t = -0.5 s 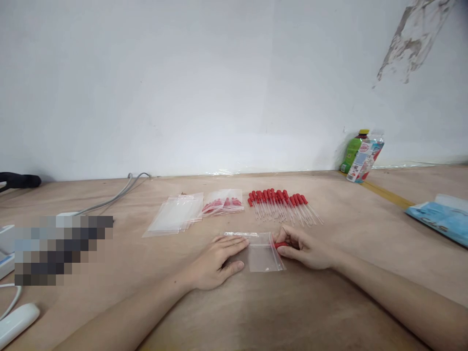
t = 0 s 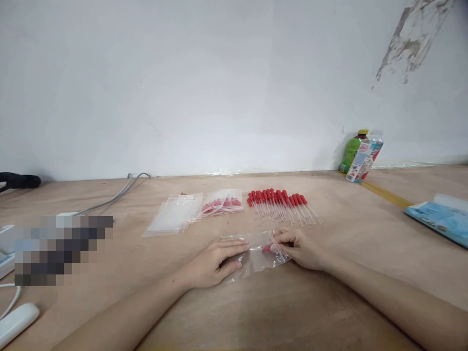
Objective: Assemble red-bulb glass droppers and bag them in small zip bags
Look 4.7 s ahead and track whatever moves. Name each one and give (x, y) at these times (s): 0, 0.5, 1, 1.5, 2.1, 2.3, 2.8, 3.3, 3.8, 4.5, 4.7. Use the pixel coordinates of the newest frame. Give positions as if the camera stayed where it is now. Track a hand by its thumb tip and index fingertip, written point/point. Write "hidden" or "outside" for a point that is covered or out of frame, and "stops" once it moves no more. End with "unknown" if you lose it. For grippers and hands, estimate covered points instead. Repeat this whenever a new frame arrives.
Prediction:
red-bulb glass dropper: (259, 250) (261, 257) (259, 257) (263, 264) stops
red-bulb glass dropper: (309, 207) (309, 207) (309, 207) (309, 207) (309, 207) (309, 207) (306, 205) (294, 221) (280, 233) (262, 254) (261, 258)
left hand: (241, 265)/(255, 248) (242, 265)/(248, 245) (241, 264)/(249, 255) stops
right hand: (272, 249)/(270, 254) (278, 260)/(274, 255) (276, 260)/(278, 258) (284, 261)/(283, 268) (303, 202)/(308, 202) (301, 204)/(305, 204) (300, 204)/(301, 203) (292, 215)/(297, 199) (287, 224)/(291, 222) (275, 254)/(278, 255) (283, 240)/(280, 243)

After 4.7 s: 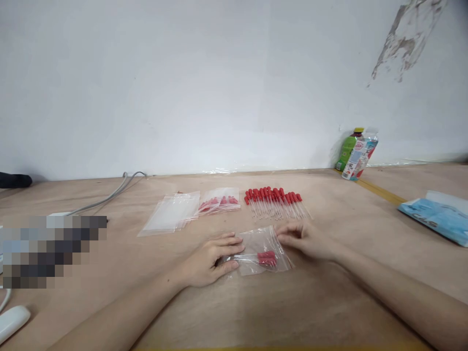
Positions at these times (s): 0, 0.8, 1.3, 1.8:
red-bulb glass dropper: (303, 205) (310, 198) (293, 221) (268, 248)
right hand: (279, 237)/(276, 240) (306, 194)/(306, 190) (291, 217)/(298, 207) (281, 248)/(276, 247)

